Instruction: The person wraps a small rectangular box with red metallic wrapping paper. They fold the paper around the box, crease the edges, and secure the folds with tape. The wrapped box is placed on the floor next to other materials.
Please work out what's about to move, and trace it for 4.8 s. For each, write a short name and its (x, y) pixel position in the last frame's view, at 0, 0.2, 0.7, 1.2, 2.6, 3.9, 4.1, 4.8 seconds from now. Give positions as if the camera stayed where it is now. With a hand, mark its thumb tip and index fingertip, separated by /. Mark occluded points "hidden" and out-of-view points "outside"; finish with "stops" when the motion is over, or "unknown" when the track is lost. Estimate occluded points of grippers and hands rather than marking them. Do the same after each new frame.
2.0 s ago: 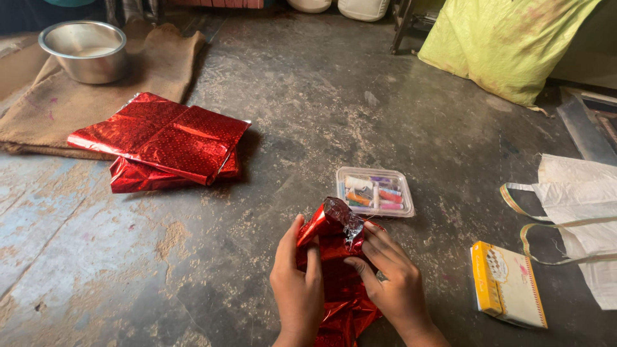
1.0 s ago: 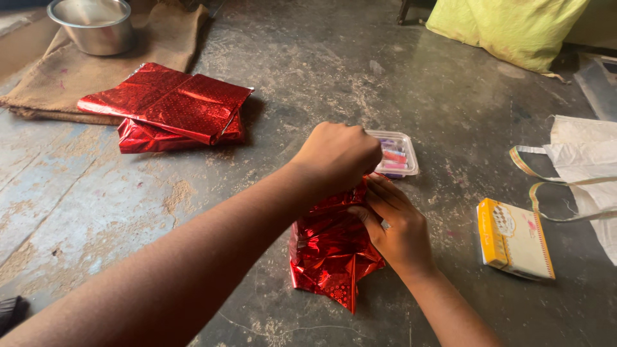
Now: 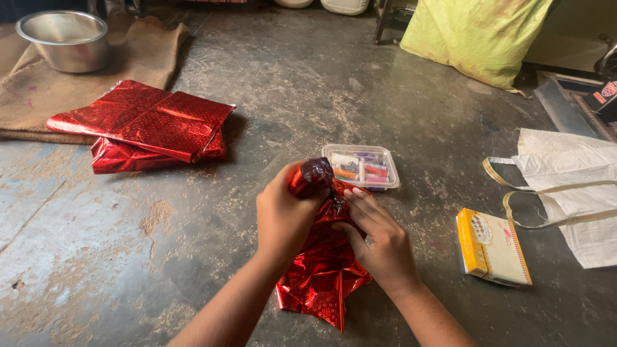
box wrapped in red metallic paper: (323, 249) (319, 249) (320, 241) (318, 238) (334, 239) stops
left hand: (320, 189)/(313, 169) (317, 172)/(328, 158) (299, 236)/(283, 208) (297, 210)/(281, 197) (332, 236)/(333, 207) (331, 246)/(333, 217) stops
right hand: (340, 224)/(346, 205) (344, 224)/(346, 202) (338, 226)/(335, 199) (339, 225)/(342, 206) (348, 229)/(356, 188) (346, 202)/(336, 192) (349, 206)/(334, 192) (334, 203)/(340, 187)

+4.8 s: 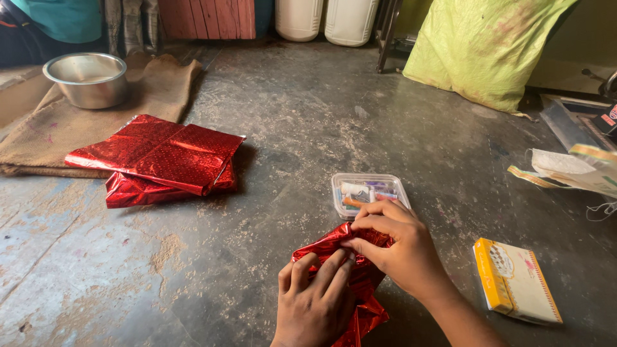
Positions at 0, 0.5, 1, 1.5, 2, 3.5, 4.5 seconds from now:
box wrapped in red metallic paper: (355, 280) (354, 275) (358, 277) (356, 290) (356, 284) (346, 288) (354, 255)
clear plastic container of thread spools: (369, 194) (369, 194) (369, 194) (369, 194) (369, 194) (369, 194) (356, 196)
left hand: (348, 289)/(348, 260) (348, 289)/(350, 259) (349, 290)/(352, 260) (349, 280)/(338, 253) (341, 282)/(343, 264) (346, 268)/(343, 246) (340, 260)/(339, 245)
right hand: (350, 244)/(356, 228) (352, 225)/(344, 220) (347, 237)/(342, 228) (364, 261)/(358, 253) (404, 262)/(398, 244) (371, 266)/(358, 245) (399, 234)/(393, 218)

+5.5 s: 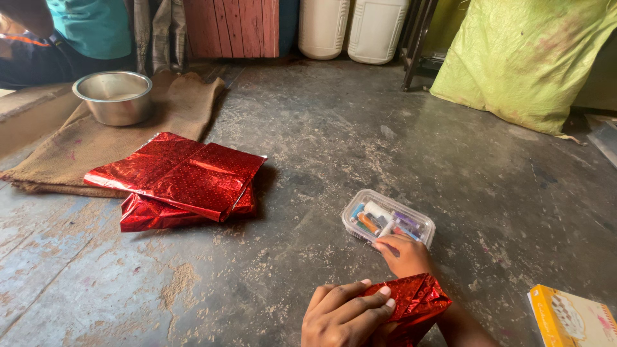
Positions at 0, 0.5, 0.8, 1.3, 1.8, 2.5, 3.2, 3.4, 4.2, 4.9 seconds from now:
box wrapped in red metallic paper: (400, 313) (400, 315) (400, 315) (400, 315) (391, 322) (387, 318) (392, 322) stops
left hand: (395, 322)/(386, 305) (393, 322)/(386, 306) (394, 322)/(385, 307) (391, 323)/(379, 317) (374, 323)/(381, 307) (373, 323)/(381, 294) (377, 321)/(378, 308) (377, 318)/(377, 308) (377, 317)/(375, 310) (373, 325)/(376, 309)
right hand: (378, 248)/(379, 239) (379, 244)/(380, 239) (385, 240)/(386, 236) (416, 245)/(412, 237) (405, 324)/(402, 310) (408, 330)/(401, 314) (406, 313)/(402, 305) (402, 326)/(397, 311) (405, 320)/(403, 310) (411, 328)/(401, 316)

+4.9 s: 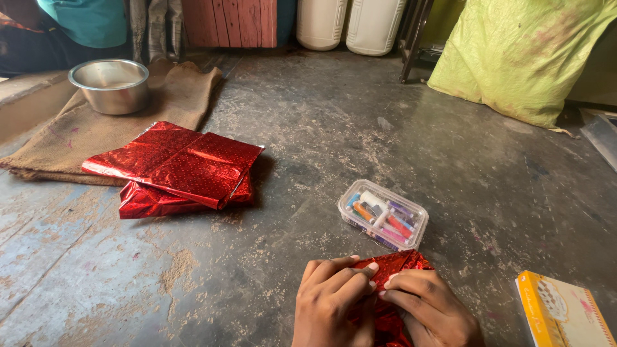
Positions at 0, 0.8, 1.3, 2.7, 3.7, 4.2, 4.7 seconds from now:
box wrapped in red metallic paper: (382, 299) (382, 299) (384, 299) (325, 306) (332, 298) (323, 293) (329, 297)
left hand: (365, 301)/(369, 285) (370, 295)/(369, 287) (363, 310)/(371, 282) (263, 285)/(235, 286) (321, 318)/(282, 308) (303, 245)/(297, 243) (305, 290)/(283, 262)
right hand: (401, 305)/(392, 293) (400, 296)/(395, 284) (393, 297)/(387, 281) (411, 304)/(421, 289) (357, 309)/(385, 298) (362, 293)/(375, 285) (366, 297)/(374, 283)

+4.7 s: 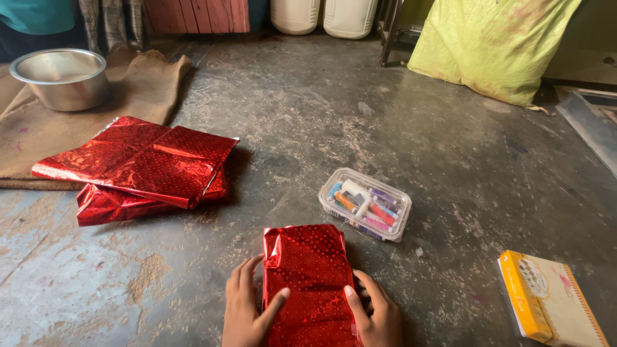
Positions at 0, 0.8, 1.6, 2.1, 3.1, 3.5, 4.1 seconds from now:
box wrapped in red metallic paper: (308, 287) (309, 307) (362, 320) (381, 311) (380, 314) (374, 306) (364, 310)
left hand: (282, 283)/(258, 255) (291, 255)/(260, 263) (330, 292)/(321, 279) (326, 289)/(319, 274) (320, 299)/(319, 274) (320, 297)/(317, 270) (317, 295)/(317, 267)
right hand: (347, 284)/(355, 268) (344, 295)/(350, 275) (413, 293)/(405, 273) (493, 337)/(447, 257) (477, 246)/(465, 225) (428, 278)/(416, 260) (413, 314)/(414, 300)

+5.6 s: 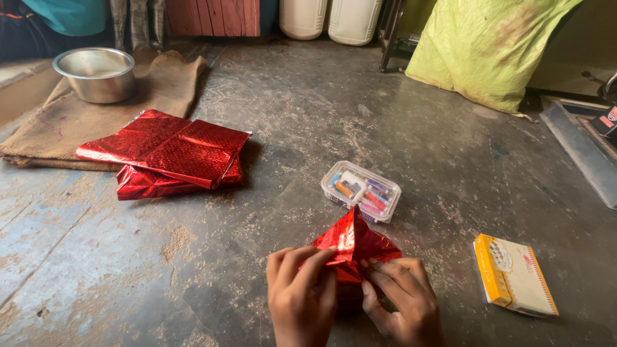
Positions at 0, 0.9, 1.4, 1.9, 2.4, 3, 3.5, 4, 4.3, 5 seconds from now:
box wrapped in red metallic paper: (353, 262) (340, 263) (350, 266) (350, 266) (351, 268) (351, 268) (350, 270) (349, 274) (345, 277) (353, 275)
left hand: (329, 269)/(330, 249) (361, 297)/(360, 263) (356, 293)/(362, 272) (358, 290)/(362, 274) (359, 290)/(363, 274) (359, 291)/(363, 276) (357, 292)/(361, 276) (356, 291)/(360, 275) (357, 296)/(360, 279) (329, 276)/(332, 253)
right hand: (364, 283)/(366, 264) (378, 285)/(368, 264) (357, 221)/(354, 213) (379, 231)/(370, 203) (371, 236)/(371, 232) (360, 234)/(359, 225) (365, 247)/(357, 237) (361, 248)/(357, 242) (372, 274)/(371, 267) (382, 281)/(372, 277)

